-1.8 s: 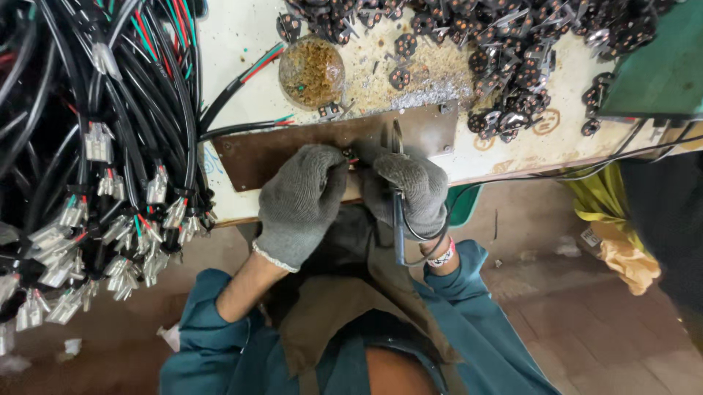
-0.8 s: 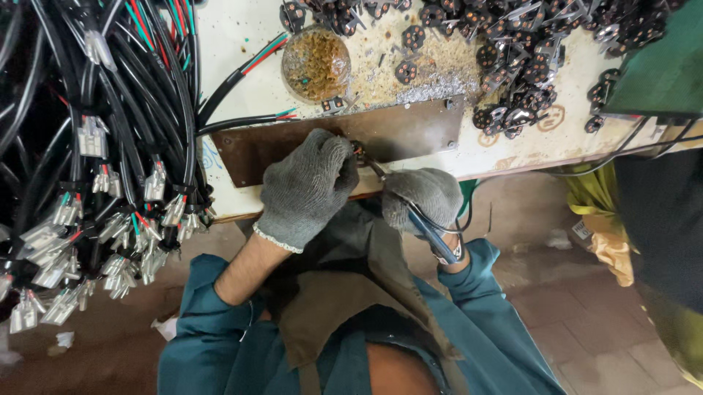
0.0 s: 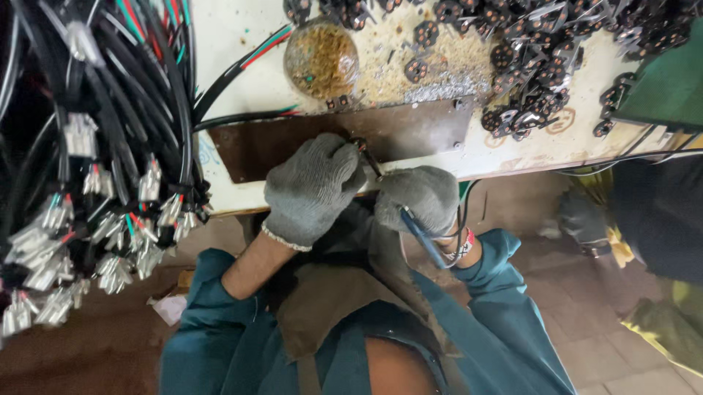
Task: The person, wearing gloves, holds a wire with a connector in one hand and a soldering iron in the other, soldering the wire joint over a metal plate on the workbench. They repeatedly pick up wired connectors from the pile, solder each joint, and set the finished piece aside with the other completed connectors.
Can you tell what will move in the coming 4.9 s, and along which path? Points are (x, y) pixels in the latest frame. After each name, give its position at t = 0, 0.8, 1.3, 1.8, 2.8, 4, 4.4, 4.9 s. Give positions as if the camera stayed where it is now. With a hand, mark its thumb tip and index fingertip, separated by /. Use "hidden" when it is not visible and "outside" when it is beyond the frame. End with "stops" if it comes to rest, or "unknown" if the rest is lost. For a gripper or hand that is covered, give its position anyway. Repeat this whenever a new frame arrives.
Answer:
blue-handled soldering iron: (402, 211) (402, 205) (428, 190) (531, 132) (427, 173) (432, 153) (419, 170) (418, 169)
round black connector with metal tab: (359, 145) (361, 148) (363, 145) (338, 145) (339, 143) (380, 134) stops
left hand: (359, 172)/(351, 158) (357, 165)/(351, 157) (355, 161)/(353, 148) (332, 157)/(329, 151) (333, 156)/(332, 151) (308, 174)/(281, 132) (191, 142)/(162, 111) (200, 136)/(174, 140)
right hand: (384, 195)/(385, 187) (380, 198)/(377, 183) (385, 179)/(391, 166) (486, 93)/(527, 84) (395, 147)/(410, 140) (402, 149)/(400, 134) (393, 151)/(420, 147) (384, 143)/(393, 139)

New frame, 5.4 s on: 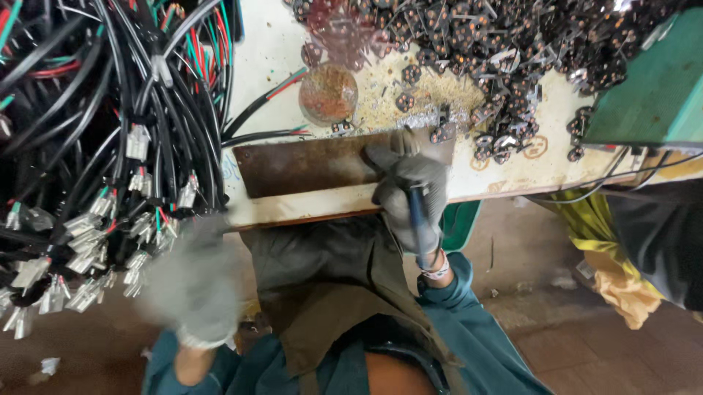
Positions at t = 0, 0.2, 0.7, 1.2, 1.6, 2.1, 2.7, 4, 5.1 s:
blue-handled soldering iron: (414, 193) (455, 210) (410, 213) (418, 232) (402, 217) (418, 206) (409, 204) (408, 226) (405, 223)
round black connector with metal tab: (377, 159) (377, 159) (377, 159) (377, 159) (377, 159) (377, 159) (377, 164) (361, 159) (361, 159)
black cable with red and green wires: hidden (351, 229) (343, 194) (354, 213) (349, 203) (363, 209) (335, 110) (356, 169) hidden
left hand: (270, 241)/(276, 231) (327, 256)/(329, 232) (333, 210)/(331, 199) (346, 225)/(343, 212) (340, 220)/(341, 206) (356, 218)/(353, 210) (337, 119)/(328, 107) (354, 179)/(352, 167) (360, 172)/(356, 167)
right hand: (396, 185)/(403, 177) (394, 198)/(397, 188) (368, 208)/(375, 198) (361, 219)/(365, 210) (360, 224)/(387, 196) (372, 206)/(389, 194) (376, 185)/(397, 184) (381, 208)/(397, 199) (385, 204)/(388, 199)

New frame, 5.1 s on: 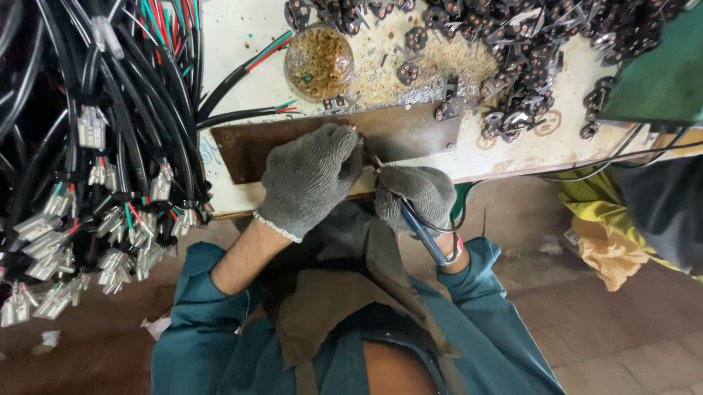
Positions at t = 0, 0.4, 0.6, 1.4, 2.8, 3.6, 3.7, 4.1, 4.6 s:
blue-handled soldering iron: (403, 204) (399, 205) (395, 207) (465, 246) (411, 188) (412, 183) (413, 185) (428, 199) (421, 188)
round black connector with metal tab: (358, 137) (358, 137) (358, 137) (327, 153) (341, 144) (340, 153) (345, 154) (271, 101) (275, 104)
black cable with red and green wires: hidden hidden hidden hidden (344, 171) (353, 182) (355, 185) (305, 124) (313, 135)
left hand: (355, 149)/(351, 144) (354, 158)/(348, 151) (353, 153)/(346, 145) (331, 158)/(326, 154) (338, 187)/(338, 174) (339, 189)/(339, 180) (344, 192)/(344, 185) (299, 143)/(294, 138) (301, 148)/(294, 144)
right hand: (382, 183)/(386, 179) (373, 196)/(375, 194) (369, 193)/(377, 183) (420, 205)/(418, 202) (357, 184)/(361, 175) (359, 189)/(376, 167) (353, 183)/(372, 165) (387, 168)/(392, 159) (381, 162)/(383, 147)

